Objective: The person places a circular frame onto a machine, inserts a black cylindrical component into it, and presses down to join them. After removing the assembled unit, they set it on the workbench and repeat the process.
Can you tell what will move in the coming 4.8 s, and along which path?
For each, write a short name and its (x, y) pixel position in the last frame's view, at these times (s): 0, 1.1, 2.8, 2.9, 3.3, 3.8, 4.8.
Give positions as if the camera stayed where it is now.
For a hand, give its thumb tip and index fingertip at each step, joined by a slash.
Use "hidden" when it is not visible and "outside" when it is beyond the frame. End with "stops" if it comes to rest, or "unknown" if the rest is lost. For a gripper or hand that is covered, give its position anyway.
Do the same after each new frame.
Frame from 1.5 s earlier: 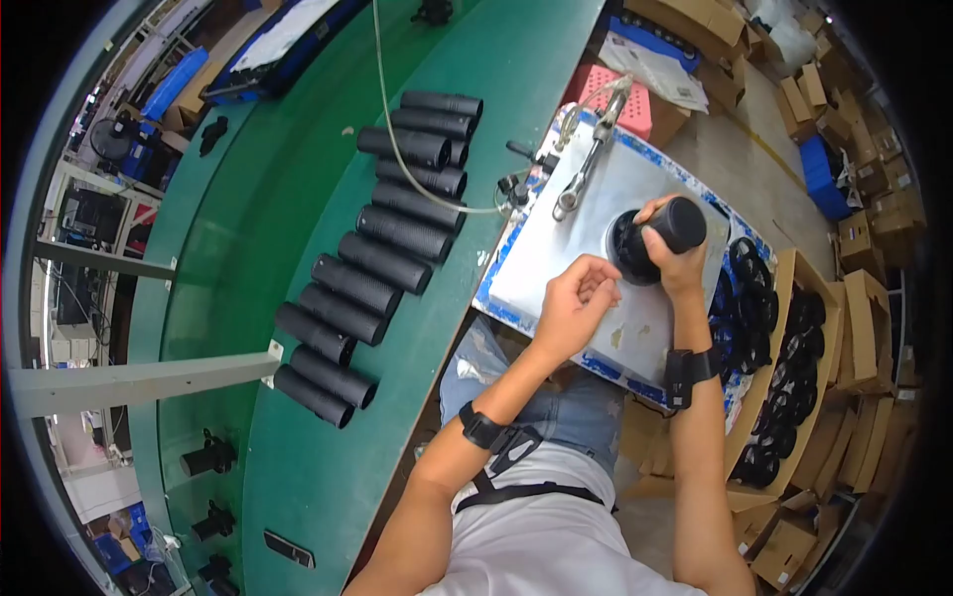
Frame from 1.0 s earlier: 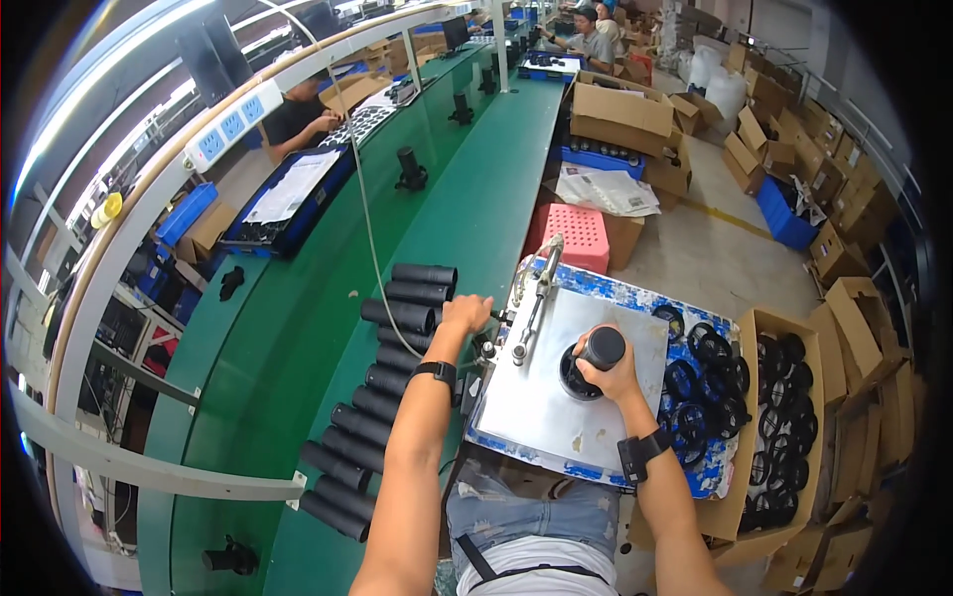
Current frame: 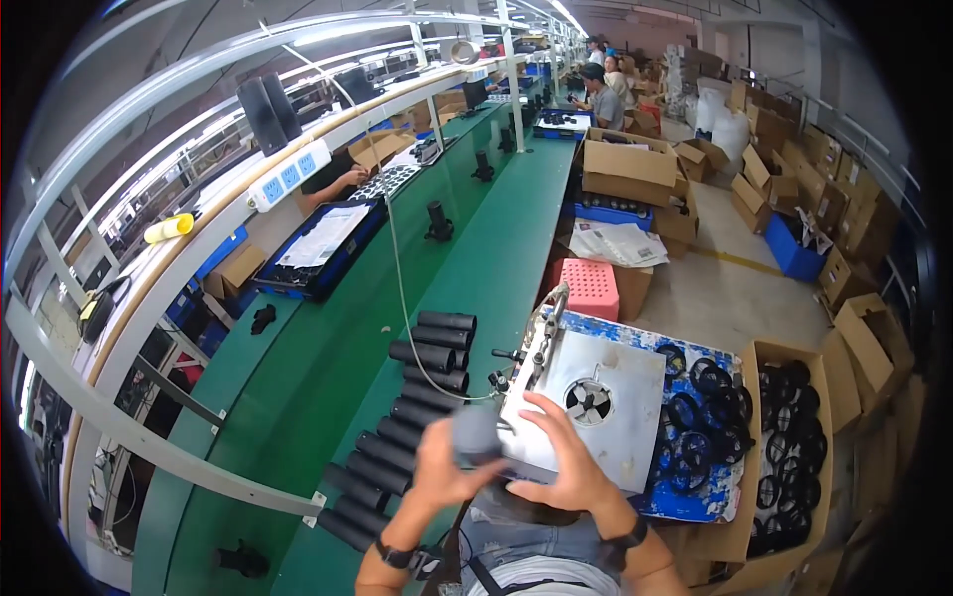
black cylindrical tube: (476, 438) (354, 381) stops
black circular frame: (491, 480) (369, 395) stops
left hand: (499, 464)/(476, 422) (446, 454)/(438, 434) unknown
right hand: (512, 483)/(524, 422) (644, 481)/(657, 467) stops

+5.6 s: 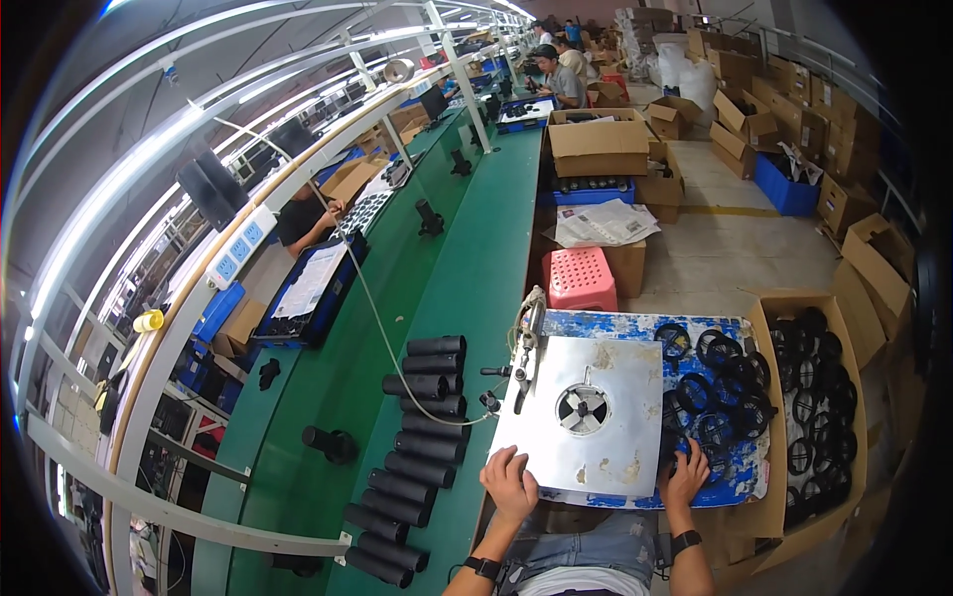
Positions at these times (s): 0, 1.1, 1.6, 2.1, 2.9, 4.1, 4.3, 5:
black circular frame: (672, 410) (672, 410) (672, 410) (681, 413) (661, 434) (595, 465) (596, 465) (588, 472)
right hand: (672, 468)/(678, 458) (674, 462)/(681, 450) (684, 443)/(695, 425) (682, 434)/(705, 410) (668, 455)/(685, 416) (611, 456)/(614, 425) (610, 455)/(614, 428) (594, 477)/(602, 440)

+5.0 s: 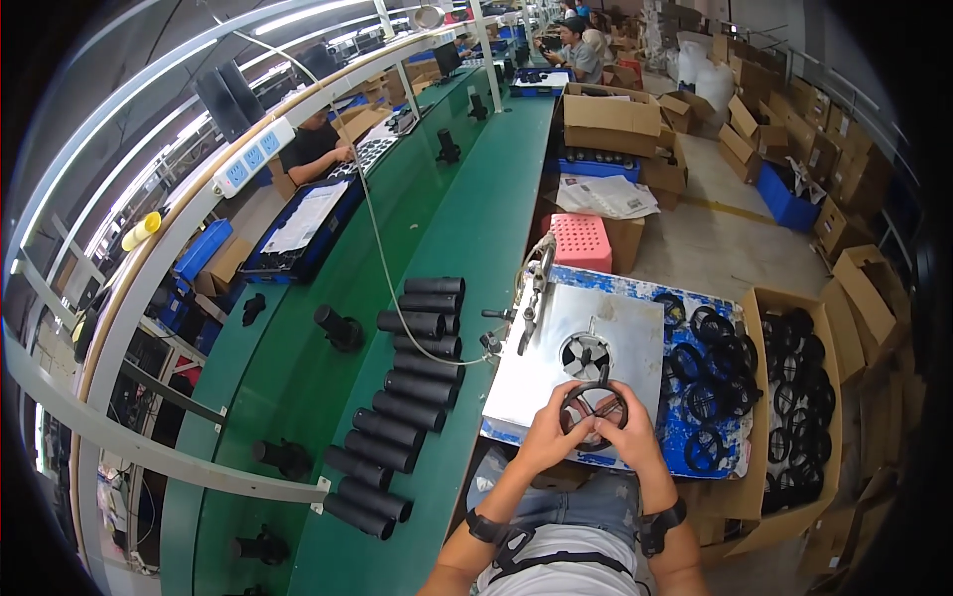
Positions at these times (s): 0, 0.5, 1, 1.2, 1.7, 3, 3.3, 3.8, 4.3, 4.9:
black circular frame: (593, 414) (590, 370) (589, 350) (584, 352) (587, 348) (588, 350) (585, 351) (594, 351) (607, 342) (587, 351)
left hand: (590, 421)/(579, 384) (586, 373)/(576, 350) (580, 345)/(581, 320) (581, 338)/(582, 320) (580, 351)/(577, 324) (576, 363)/(577, 345) (588, 386)/(576, 368) (601, 384)/(587, 371) (605, 380)/(595, 354) (368, 507)/(344, 523)
right hand: (595, 423)/(603, 387) (594, 377)/(602, 346) (596, 353)/(601, 321) (585, 370)/(608, 330) (575, 369)/(595, 320) (588, 344)/(599, 323) (590, 357)/(604, 333) (605, 356)/(626, 354) (621, 329)/(642, 320) (649, 329)/(655, 339)

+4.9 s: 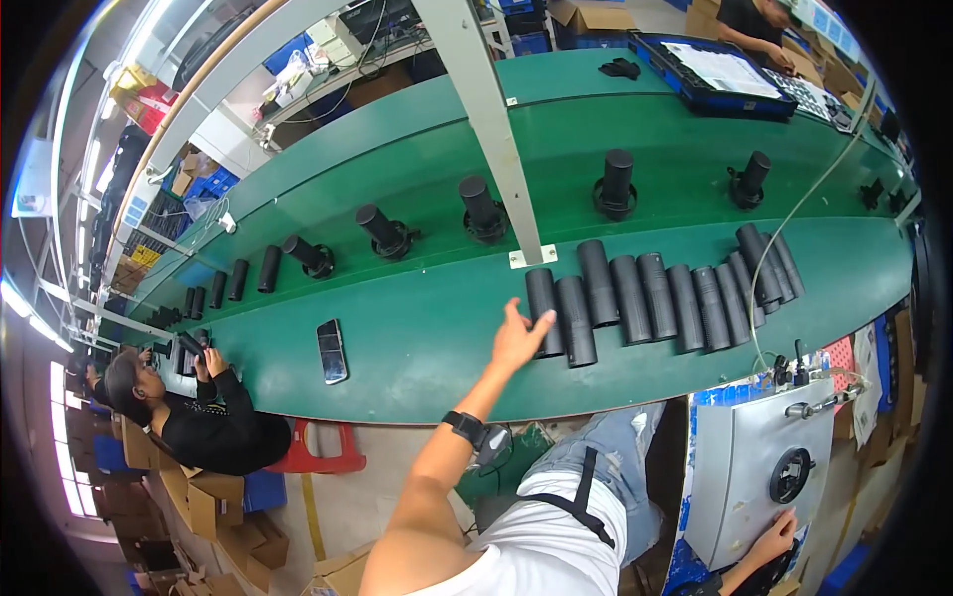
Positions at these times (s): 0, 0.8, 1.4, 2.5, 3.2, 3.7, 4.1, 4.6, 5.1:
black cylindrical tube: (543, 313) (750, 515) (832, 496) (821, 500) (824, 499) (820, 498) (813, 496) (853, 504) (831, 483)
left hand: (552, 317)/(511, 296) (723, 483)/(734, 479) (746, 443)/(760, 438) (761, 486)/(770, 470) (770, 483)/(782, 470) (773, 471)/(780, 461) (771, 469)/(779, 464) (774, 460)/(781, 457) (781, 451)/(785, 448)
right hand: (793, 510)/(781, 516) (764, 553)/(788, 508) (804, 501)/(830, 489) (784, 481)/(821, 478) (784, 472)/(818, 473) (790, 463)/(816, 464) (788, 458)/(819, 463) (850, 477)/(869, 474) (827, 472)/(846, 447)

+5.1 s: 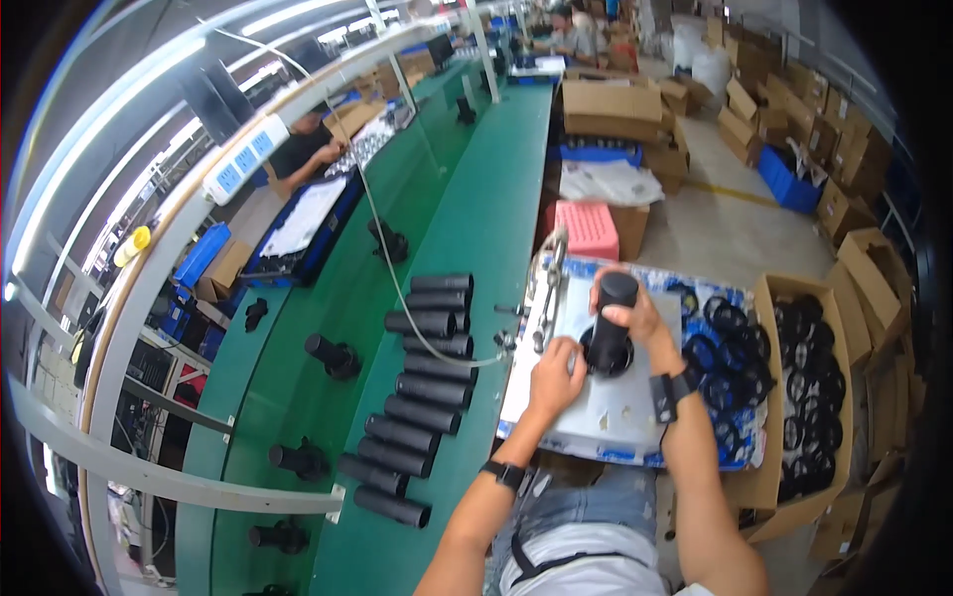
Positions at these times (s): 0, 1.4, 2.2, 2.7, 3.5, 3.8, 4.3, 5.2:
black cylindrical tube: (612, 319) (668, 305) (658, 306) (667, 322) (706, 384) (744, 443) (743, 455) (699, 326)
left hand: (581, 353)/(580, 347) (608, 380)/(602, 361) (612, 372)/(602, 365) (610, 383)/(608, 363) (483, 308)/(486, 298) (498, 304)/(495, 301) (498, 298)/(498, 301) (603, 374)/(604, 357)
right hand: (611, 310)/(601, 275) (637, 331)/(660, 285) (629, 340)/(641, 293) (637, 312)/(652, 272) (721, 377)/(728, 323) (757, 439)/(771, 390) (752, 449)/(769, 406) (629, 332)/(647, 319)

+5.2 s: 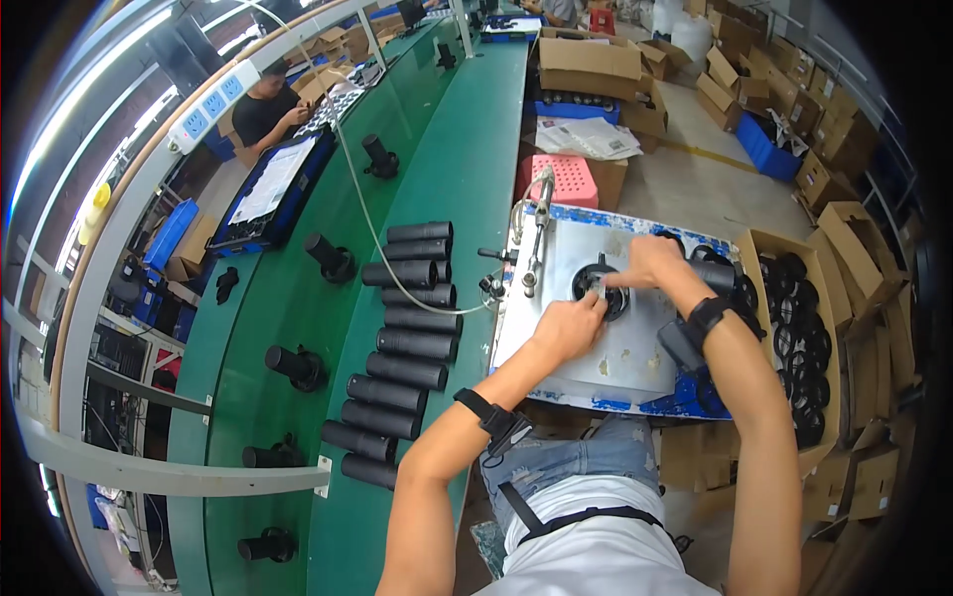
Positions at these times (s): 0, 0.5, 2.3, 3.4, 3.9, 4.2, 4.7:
black circular frame: (600, 291) (603, 292) (599, 299) (599, 299) (599, 299) (597, 286) (477, 412)
black cylindrical tube: (692, 276) (678, 267) (605, 275) (612, 274) (616, 276) (616, 263) (453, 397)
black valve lever: (488, 253) (488, 253) (488, 253) (488, 253) (505, 264) (486, 262) (486, 262)
left hand: (597, 324)/(598, 306) (603, 328)/(592, 316) (568, 343)/(570, 335) (504, 283)/(506, 276) (499, 253)/(490, 264) (469, 259)/(464, 254) (487, 422)/(429, 391)
right hand: (622, 282)/(639, 269) (618, 283)/(622, 275) (607, 250)/(605, 244) (617, 272)/(604, 257) (617, 271)/(605, 256) (626, 249)/(625, 222) (530, 408)/(508, 322)

